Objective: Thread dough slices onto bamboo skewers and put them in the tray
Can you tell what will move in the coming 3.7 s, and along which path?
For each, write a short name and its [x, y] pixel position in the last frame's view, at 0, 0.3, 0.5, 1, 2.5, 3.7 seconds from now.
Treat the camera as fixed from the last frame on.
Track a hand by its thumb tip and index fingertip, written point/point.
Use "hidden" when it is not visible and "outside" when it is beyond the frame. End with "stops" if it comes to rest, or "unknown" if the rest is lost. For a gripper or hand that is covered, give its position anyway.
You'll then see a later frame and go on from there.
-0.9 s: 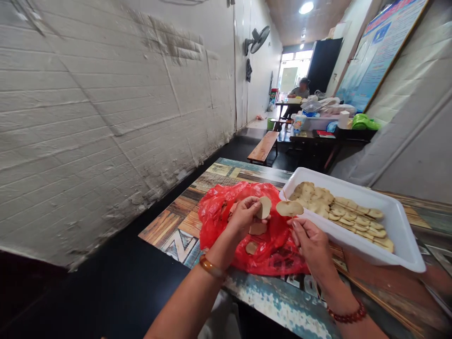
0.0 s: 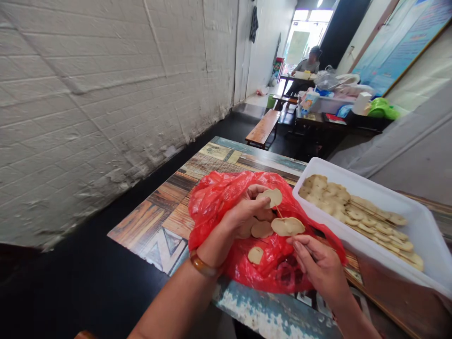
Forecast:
left hand: [274, 199]/[269, 193] [272, 199]/[268, 192] [271, 199]/[268, 192] [271, 198]/[269, 193] [281, 206]/[275, 202] [276, 204]/[270, 196]

